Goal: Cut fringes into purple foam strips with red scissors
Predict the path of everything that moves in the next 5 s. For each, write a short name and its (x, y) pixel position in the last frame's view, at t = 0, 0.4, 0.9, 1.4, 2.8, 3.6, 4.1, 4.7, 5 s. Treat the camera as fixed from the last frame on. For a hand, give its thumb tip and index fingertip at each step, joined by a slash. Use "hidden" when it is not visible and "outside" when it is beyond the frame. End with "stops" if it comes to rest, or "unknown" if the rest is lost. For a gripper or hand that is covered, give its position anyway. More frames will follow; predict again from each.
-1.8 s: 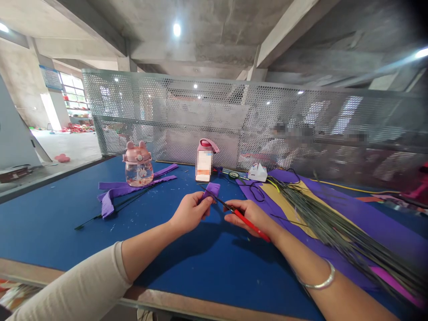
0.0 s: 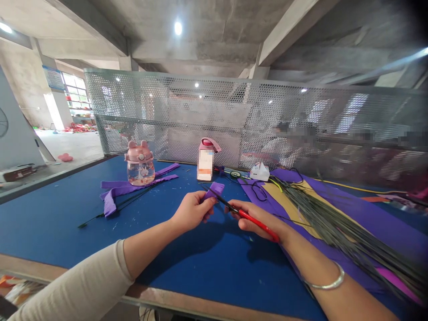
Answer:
right hand: (240, 225)/(228, 216) (228, 221)/(226, 215) (226, 214)/(227, 214) (239, 224)/(227, 214) (227, 219)/(227, 214) (239, 224)/(226, 214) (231, 220)/(227, 214) (225, 218)/(226, 213) (228, 233)/(229, 210)

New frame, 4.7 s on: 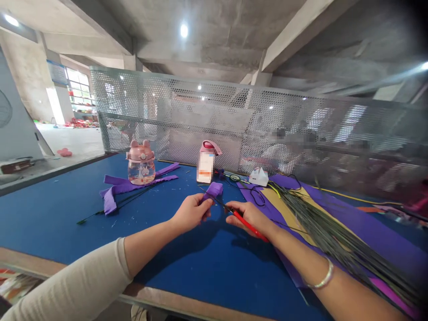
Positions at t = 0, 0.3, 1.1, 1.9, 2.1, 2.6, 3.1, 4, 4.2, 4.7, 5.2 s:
red and yellow handled scissors: (237, 215) (241, 224) (243, 230) (242, 228) (242, 227) (241, 226) (246, 229) (245, 229) (244, 228) (246, 226) (244, 230)
purple foam strip: (213, 190) (217, 196) (222, 200) (223, 199) (223, 199) (214, 192) (225, 199) (225, 198) (224, 199) (223, 198) (226, 203)
left hand: (214, 200)/(212, 207) (218, 204)/(214, 211) (220, 209)/(218, 219) (221, 209)/(217, 218) (222, 209)/(219, 213) (216, 199)/(212, 206) (222, 208)/(217, 217) (222, 208)/(218, 217) (222, 209)/(218, 217) (221, 206)/(217, 217) (224, 210)/(223, 222)
right hand: (223, 221)/(225, 216) (226, 236)/(227, 213) (228, 240)/(228, 219) (229, 229)/(230, 219) (230, 228)/(230, 220) (229, 240)/(229, 216) (235, 245)/(230, 225) (229, 232)/(234, 228) (232, 228)/(236, 230) (233, 234)/(232, 227) (240, 243)/(225, 224)

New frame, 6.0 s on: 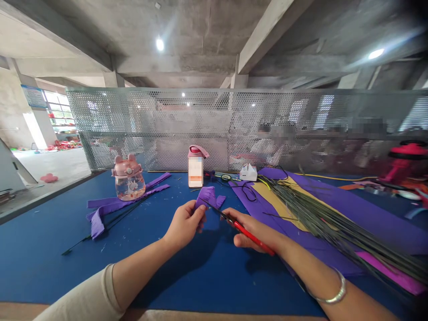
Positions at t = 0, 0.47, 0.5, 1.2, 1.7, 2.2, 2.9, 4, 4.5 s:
left hand: (207, 205)/(206, 213) (211, 211)/(210, 220) (211, 211)/(210, 220) (212, 210)/(211, 219) (211, 210)/(209, 219) (208, 206)/(205, 216) (210, 210)/(208, 221) (211, 212)/(207, 225) (209, 208)/(207, 214)
right hand: (231, 245)/(220, 221) (230, 240)/(221, 227) (229, 240)/(222, 227) (222, 232)/(225, 229) (223, 231)/(227, 227) (223, 244)/(222, 224) (228, 243)/(224, 229) (223, 232)/(226, 229) (226, 243)/(224, 222)

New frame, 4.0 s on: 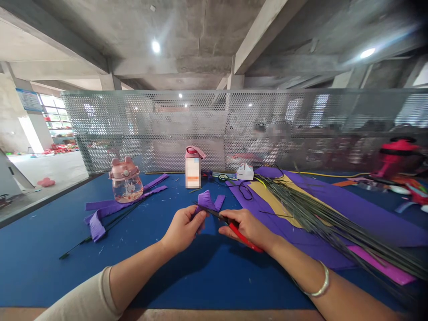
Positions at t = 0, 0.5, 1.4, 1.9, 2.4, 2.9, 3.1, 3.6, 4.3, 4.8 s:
red and yellow handled scissors: (232, 226) (232, 225) (233, 227) (233, 226) (250, 208) (238, 213) (237, 215) (238, 221) stops
purple foam strip: (206, 201) (202, 198) (207, 201) (208, 199) (202, 196) (205, 198) (199, 194) (193, 192) (209, 200) (207, 198)
left hand: (207, 212)/(203, 225) (205, 207)/(203, 214) (207, 211)/(205, 223) (209, 211)/(206, 222) (200, 202)/(198, 208) (194, 198)/(200, 211) (198, 202)/(198, 205) (195, 197)/(194, 204) (207, 210)/(205, 218) (207, 208)/(205, 216)
right hand: (218, 231)/(222, 228) (221, 242)/(220, 221) (222, 239)/(219, 228) (219, 234)/(224, 230) (235, 211)/(235, 199) (224, 215)/(226, 206) (223, 219)/(224, 208) (233, 230)/(225, 223) (235, 233)/(221, 228) (236, 231)/(222, 226)

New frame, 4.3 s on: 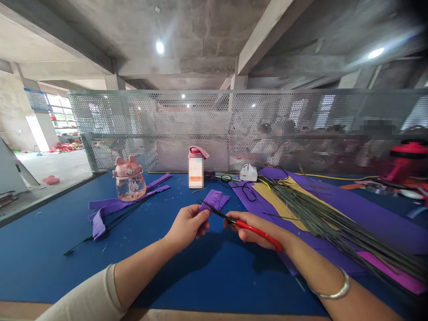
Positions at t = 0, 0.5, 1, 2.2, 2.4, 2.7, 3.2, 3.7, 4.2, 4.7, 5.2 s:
right hand: (240, 234)/(225, 228) (241, 232)/(226, 227) (234, 241)/(224, 225) (228, 240)/(223, 224) (230, 243)/(223, 225) (229, 241)/(222, 227) (223, 235)/(223, 227) (224, 227)/(226, 224) (231, 238)/(221, 222) (232, 239)/(221, 226) (223, 233)/(221, 228)

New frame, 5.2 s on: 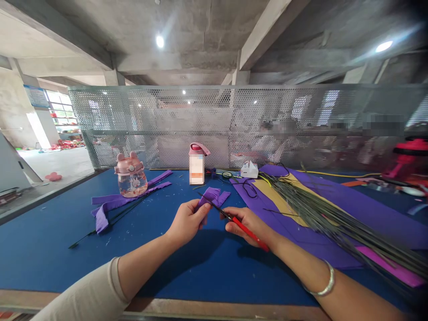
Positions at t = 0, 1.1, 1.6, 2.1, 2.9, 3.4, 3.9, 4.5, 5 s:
red and yellow handled scissors: (236, 221) (251, 197) (236, 215) (251, 199) (250, 198) (258, 198) (239, 216) (238, 216) (235, 218)
purple foam strip: (211, 196) (195, 198) (197, 198) (200, 196) (201, 191) (212, 185) (196, 178) (211, 193) (211, 193)
left hand: (211, 203)/(207, 216) (179, 182)/(180, 192) (203, 199)/(205, 201) (201, 201)/(203, 206) (199, 191)/(206, 193) (204, 194)/(203, 199) (194, 184)/(189, 193) (211, 198)/(206, 206) (210, 198)/(207, 208)
right hand: (224, 227)/(222, 223) (239, 194)/(241, 195) (224, 209)/(226, 200) (245, 190)/(243, 198) (238, 201)/(240, 183) (251, 187)/(247, 182) (230, 221)/(222, 212) (227, 219)/(219, 209) (227, 225)/(216, 213)

